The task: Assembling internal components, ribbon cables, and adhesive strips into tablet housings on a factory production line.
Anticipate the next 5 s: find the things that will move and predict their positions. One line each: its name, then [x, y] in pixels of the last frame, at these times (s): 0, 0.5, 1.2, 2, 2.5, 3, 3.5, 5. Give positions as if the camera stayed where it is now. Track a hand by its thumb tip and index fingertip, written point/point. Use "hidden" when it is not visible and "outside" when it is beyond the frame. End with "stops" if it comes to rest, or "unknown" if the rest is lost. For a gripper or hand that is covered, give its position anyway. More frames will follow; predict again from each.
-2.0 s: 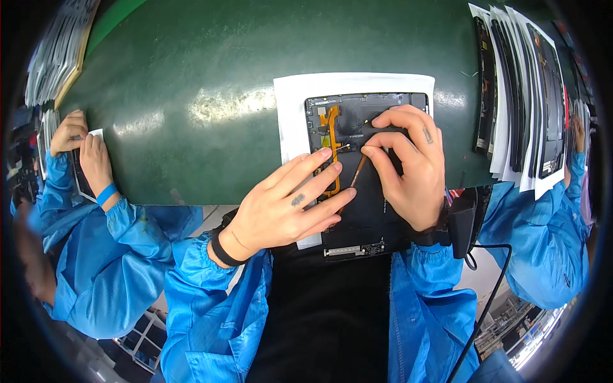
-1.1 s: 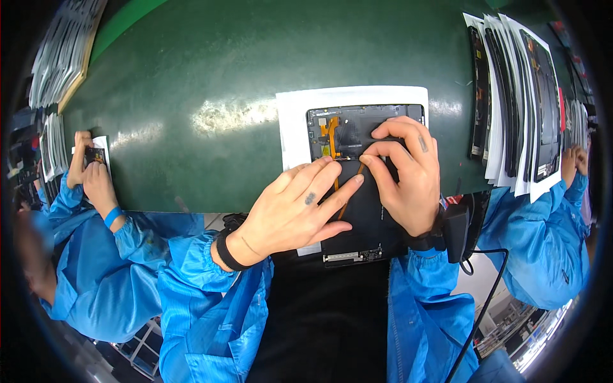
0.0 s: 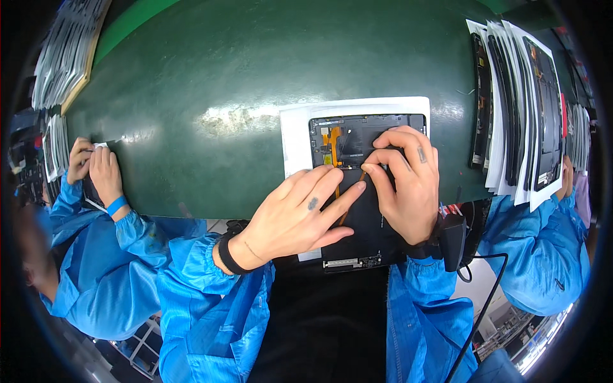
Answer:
thin copper-colored ribbon cable: [351, 198] [351, 198] [353, 196] [353, 202] [351, 200] [344, 219] stops
black ribbon cable with white print: [381, 219] [381, 219] [381, 219] [381, 219] [381, 219] [381, 219] [381, 219] [379, 249]
left hand: [343, 231]/[358, 191] [346, 228]/[361, 183] [346, 223]/[361, 179] [345, 209]/[359, 176] [346, 212]/[360, 172] [301, 245]/[297, 231] [347, 271]/[344, 262] [373, 270]/[382, 258]
right hand: [370, 165]/[375, 161] [368, 164]/[373, 160] [381, 156]/[380, 147] [371, 160]/[374, 154] [382, 155]/[382, 147] [447, 184]/[448, 176] [394, 170]/[401, 153] [393, 250]/[393, 252]

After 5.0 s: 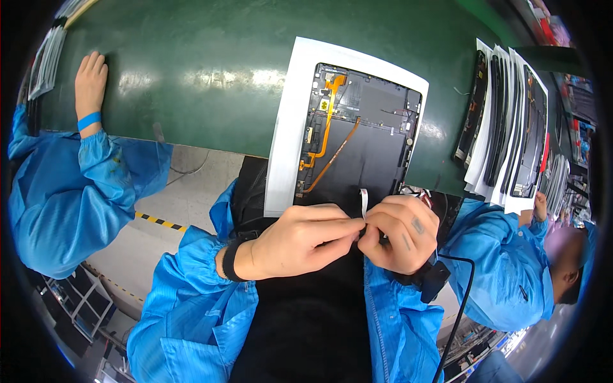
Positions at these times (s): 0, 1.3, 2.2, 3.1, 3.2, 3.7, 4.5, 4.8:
black ribbon cable with white print: [364, 206] [368, 195] [368, 171] stops
left hand: [347, 238]/[359, 225] [337, 222]/[349, 191] [320, 219]/[351, 212] [319, 218]/[353, 208] [319, 217]/[353, 207] [316, 213]/[353, 200] [332, 189]/[365, 166] [339, 181]/[368, 156]
right hand: [372, 220]/[374, 217] [383, 213]/[382, 199] [378, 132]/[385, 122] [376, 131]/[384, 122] [376, 131]/[383, 122] [374, 131]/[382, 122] [375, 128]/[384, 121] [377, 123]/[385, 114]

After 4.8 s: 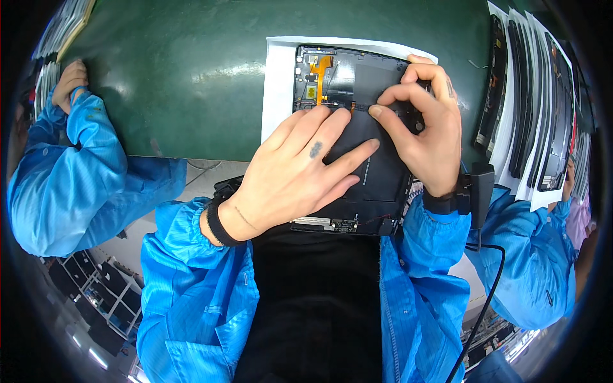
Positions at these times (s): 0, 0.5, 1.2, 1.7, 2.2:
left hand: [342, 178]/[372, 149] [352, 160]/[377, 121] [351, 178]/[376, 144] [268, 165]/[271, 135] [275, 185]/[282, 161]
right hand: [380, 110]/[388, 98] [406, 91]/[396, 76] [402, 93]/[394, 78] [385, 109]/[387, 86] [381, 104]/[389, 85]

